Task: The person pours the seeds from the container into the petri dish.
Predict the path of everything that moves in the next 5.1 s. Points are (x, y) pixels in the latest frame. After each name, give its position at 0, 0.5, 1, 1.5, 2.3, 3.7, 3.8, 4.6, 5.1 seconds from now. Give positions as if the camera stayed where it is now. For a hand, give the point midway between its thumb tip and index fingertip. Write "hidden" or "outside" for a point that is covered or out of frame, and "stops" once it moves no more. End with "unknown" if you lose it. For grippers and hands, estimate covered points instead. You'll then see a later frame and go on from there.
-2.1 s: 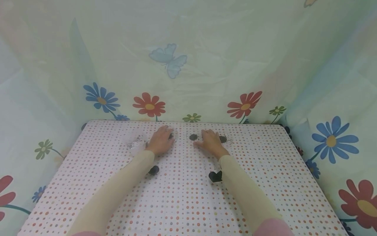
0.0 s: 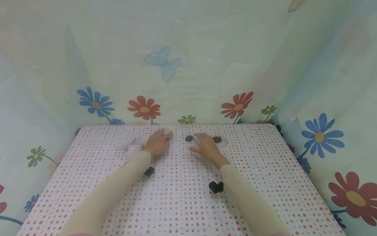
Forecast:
right hand: (201, 141) (199, 143) (198, 146) (196, 149) (194, 158) (193, 161) (193, 161) (195, 158) (195, 156)

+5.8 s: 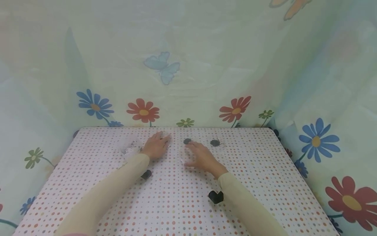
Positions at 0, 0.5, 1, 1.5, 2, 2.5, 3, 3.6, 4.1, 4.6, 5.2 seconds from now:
clear petri dish lid: (190, 155) (190, 152) (190, 148) (190, 145) (190, 144) (189, 143) hidden hidden (189, 142) stops

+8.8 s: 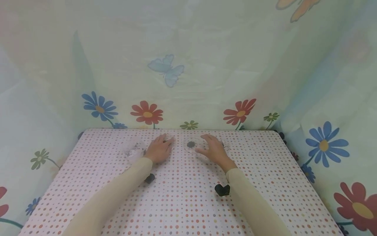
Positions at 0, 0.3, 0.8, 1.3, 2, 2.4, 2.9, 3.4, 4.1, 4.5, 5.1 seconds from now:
right hand: (207, 143) (208, 144) (212, 144) (215, 146) (220, 150) (223, 152) (226, 156) (225, 158) (225, 160) (225, 163) (225, 168)

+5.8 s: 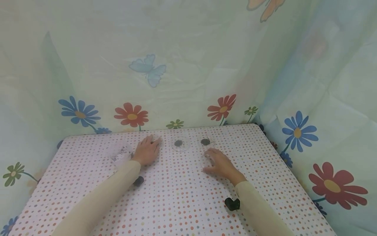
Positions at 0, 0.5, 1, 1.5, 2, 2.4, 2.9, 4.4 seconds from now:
clear petri dish lid: (210, 159) (210, 157) (209, 154) (208, 150) (207, 146) (206, 144) stops
right hand: (212, 161) (213, 157) (212, 152) (212, 148) (211, 146) (211, 143) (210, 140) (209, 139)

